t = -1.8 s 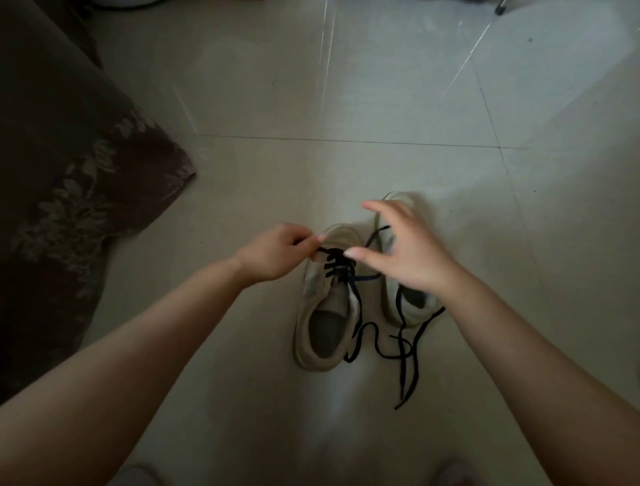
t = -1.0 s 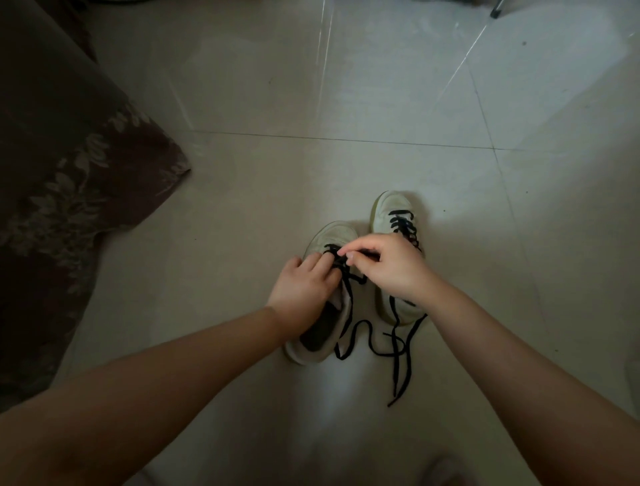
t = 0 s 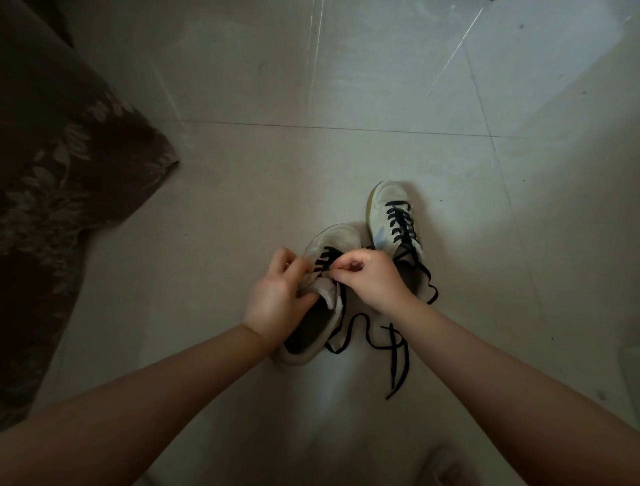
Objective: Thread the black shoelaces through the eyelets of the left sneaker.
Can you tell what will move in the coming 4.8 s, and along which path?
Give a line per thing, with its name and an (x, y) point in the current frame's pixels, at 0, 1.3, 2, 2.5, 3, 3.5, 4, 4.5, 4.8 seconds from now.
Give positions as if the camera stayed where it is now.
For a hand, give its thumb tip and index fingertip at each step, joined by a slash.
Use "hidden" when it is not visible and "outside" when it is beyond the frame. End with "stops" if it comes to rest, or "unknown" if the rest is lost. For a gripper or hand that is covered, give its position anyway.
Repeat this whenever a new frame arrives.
black shoelace: (330, 264) (333, 265) (323, 264) (338, 258) (319, 268) (318, 270) (327, 275) stops
left hand: (312, 289)/(310, 273) (311, 276)/(316, 275) (304, 283)/(310, 280) (332, 262)/(318, 244) (255, 214)/(258, 228) (262, 233)/(257, 242) (313, 274)/(305, 292) (308, 248)/(304, 258) (303, 279)/(303, 280)
right hand: (329, 272)/(328, 268) (336, 276)/(330, 275) (326, 274)/(316, 272) (322, 163)/(322, 168) (300, 288)/(324, 237) (312, 274)/(323, 240) (318, 237)/(313, 227) (326, 249)/(326, 245) (330, 296)/(327, 297)

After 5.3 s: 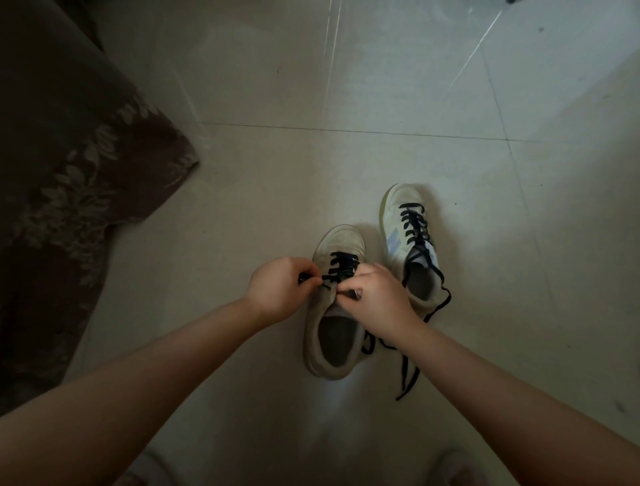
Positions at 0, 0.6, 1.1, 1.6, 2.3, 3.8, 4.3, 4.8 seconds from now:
off-white sneaker: (335, 303) (331, 300) (322, 284) (319, 277) (330, 279) stops
black shoelace: (340, 269) (337, 264) (339, 255) (331, 245) (339, 252) (348, 246) (358, 238) (353, 247)
left hand: (319, 273)/(319, 275) (339, 281)/(323, 287) (315, 263)/(309, 243) (312, 255)/(305, 246) (318, 257)/(306, 263) (358, 257)/(367, 280) (363, 209)/(373, 222) (339, 229)/(343, 232)
right hand: (334, 291)/(332, 291) (330, 286)/(332, 294) (383, 218)/(388, 220) (428, 202)/(418, 217) (348, 290)/(361, 308) (387, 193)/(373, 207) (353, 255)/(357, 252) (362, 268)/(365, 261)

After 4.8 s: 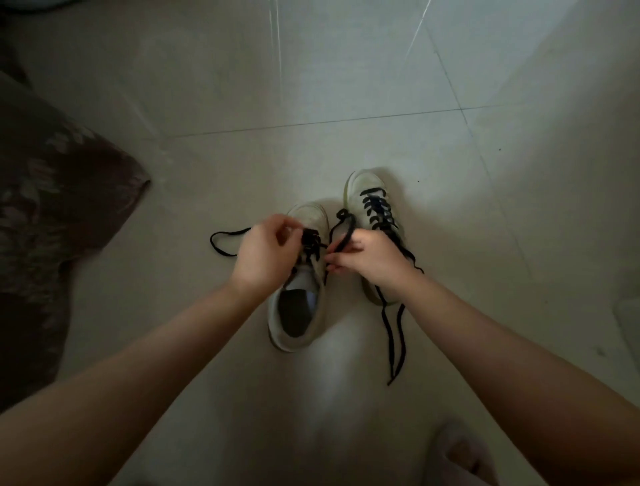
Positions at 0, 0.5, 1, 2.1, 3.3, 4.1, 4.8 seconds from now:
off-white sneaker: (301, 278) (303, 269) (304, 270) (301, 274) (302, 275) (289, 249) (301, 255)
black shoelace: (316, 243) (310, 241) (307, 239) (300, 244) (304, 240) (285, 227) (290, 230)
left hand: (297, 227)/(303, 229) (309, 270)/(309, 259) (312, 263)/(313, 257) (243, 240)/(226, 221) (304, 262)/(301, 256) (308, 254)/(303, 245) (305, 265)/(302, 269)
right hand: (329, 262)/(329, 254) (331, 264)/(340, 253) (332, 257)/(337, 254) (315, 259)/(323, 237) (315, 263)/(325, 237) (311, 245)/(319, 252) (321, 245)/(318, 238)

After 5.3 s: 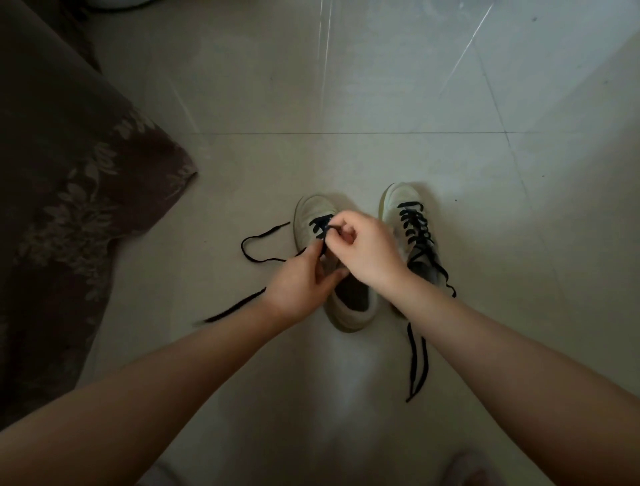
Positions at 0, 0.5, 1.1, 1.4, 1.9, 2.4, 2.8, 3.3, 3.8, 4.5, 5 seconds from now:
black shoelace: (322, 229) (329, 232) (327, 230) (327, 230) (328, 233) (326, 233) (326, 233) (332, 235) (334, 234) (336, 236) (331, 237)
left hand: (344, 267)/(328, 256) (310, 274)/(306, 271) (305, 247)/(302, 245) (310, 255)/(311, 243) (314, 257)/(317, 241) (315, 273)/(318, 259) (312, 261)/(312, 260) (318, 249)/(318, 245) (324, 252)/(327, 243) (329, 254)/(331, 244) (331, 268)/(331, 240)
right hand: (329, 229)/(329, 236) (387, 180)/(383, 180) (338, 267)/(333, 271) (331, 270)/(326, 267) (317, 261)/(320, 273) (322, 262)/(321, 269) (330, 265)/(325, 272) (331, 267)/(324, 265) (381, 221)/(379, 220) (425, 192)/(422, 208) (378, 272)/(394, 274)

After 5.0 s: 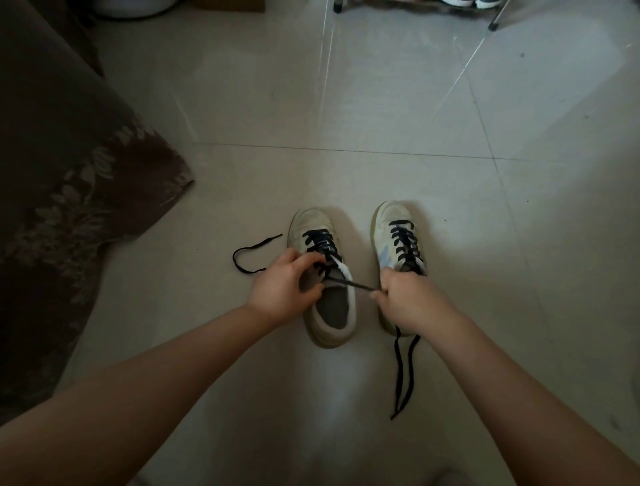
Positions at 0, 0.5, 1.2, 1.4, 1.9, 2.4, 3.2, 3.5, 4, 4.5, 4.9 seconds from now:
off-white sneaker: (323, 278) (323, 277) (317, 285) (317, 285) (317, 285) (321, 279) (320, 279) (312, 273) stops
black shoelace: (323, 252) (324, 252) (323, 255) (330, 282) (347, 271) (332, 254) (327, 254) (320, 252) (323, 250) (319, 254) (318, 253)
left hand: (322, 282)/(324, 254) (302, 270)/(305, 253) (332, 204)/(327, 224) (358, 203)/(363, 225) (373, 221)/(391, 206) (336, 279)/(332, 282) (324, 267)/(330, 271) (255, 247)/(255, 238) (324, 265)/(315, 257) (290, 257)/(290, 263) (336, 301)/(335, 321)
right hand: (368, 288)/(383, 291) (314, 306)/(339, 327) (299, 306)/(329, 311) (313, 263)/(327, 264) (354, 253)/(351, 259) (355, 268)/(357, 263) (332, 269)/(339, 272) (337, 281)/(346, 289) (337, 280)/(349, 286) (337, 278)/(352, 284) (329, 271)/(336, 298)

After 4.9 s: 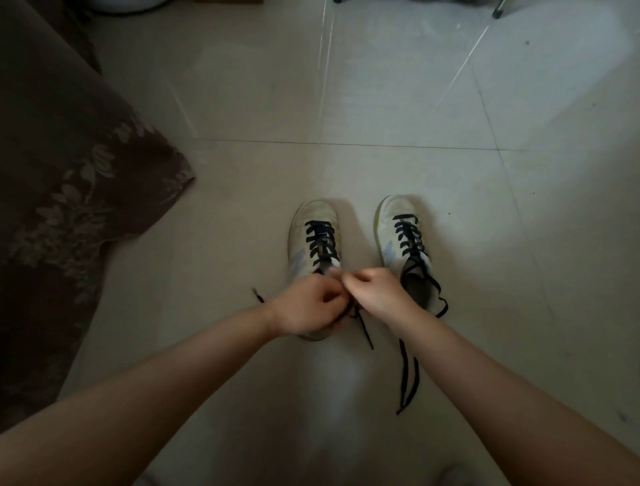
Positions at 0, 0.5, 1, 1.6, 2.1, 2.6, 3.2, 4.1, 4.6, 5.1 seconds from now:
left hand: (341, 297)/(340, 317) (339, 275)/(341, 287) (277, 284)/(288, 296) (328, 265)/(335, 254) (283, 219)/(258, 238) (303, 258)/(303, 257) (290, 289)/(297, 304) (277, 249)/(274, 270) (321, 281)/(314, 301) (413, 302)/(398, 303)
right hand: (334, 267)/(341, 294) (344, 258)/(338, 267) (376, 244)/(376, 249) (328, 256)/(338, 257) (376, 208)/(388, 234) (351, 260)/(346, 233) (378, 231)/(372, 227) (361, 252)/(366, 257) (328, 283)/(323, 274) (431, 288)/(439, 271)

